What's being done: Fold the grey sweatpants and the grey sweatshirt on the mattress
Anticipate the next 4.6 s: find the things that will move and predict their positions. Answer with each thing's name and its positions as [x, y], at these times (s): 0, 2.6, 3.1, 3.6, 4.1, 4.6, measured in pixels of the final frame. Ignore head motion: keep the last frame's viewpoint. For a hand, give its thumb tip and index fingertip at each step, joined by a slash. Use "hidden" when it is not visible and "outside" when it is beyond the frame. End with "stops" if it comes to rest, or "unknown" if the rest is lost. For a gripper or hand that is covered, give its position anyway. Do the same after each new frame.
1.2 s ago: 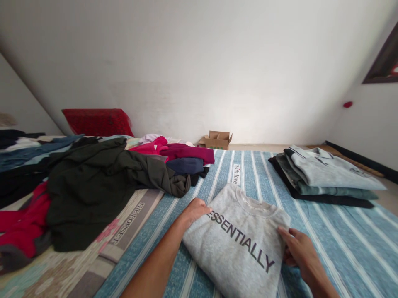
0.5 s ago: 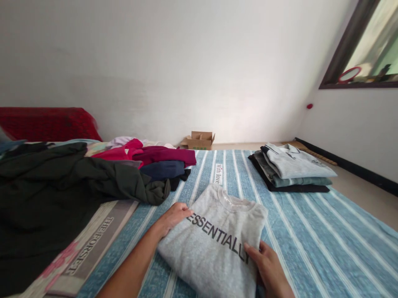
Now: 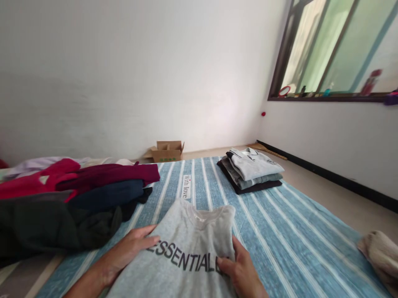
grey sweatshirt with black lettering: [183, 261] hidden [231, 166] stops
left hand: [165, 238]/[170, 234] [244, 201]/[244, 194] [182, 253]/[186, 246] [142, 255]/[144, 257] [83, 264]/[82, 262] [40, 262]/[12, 275]

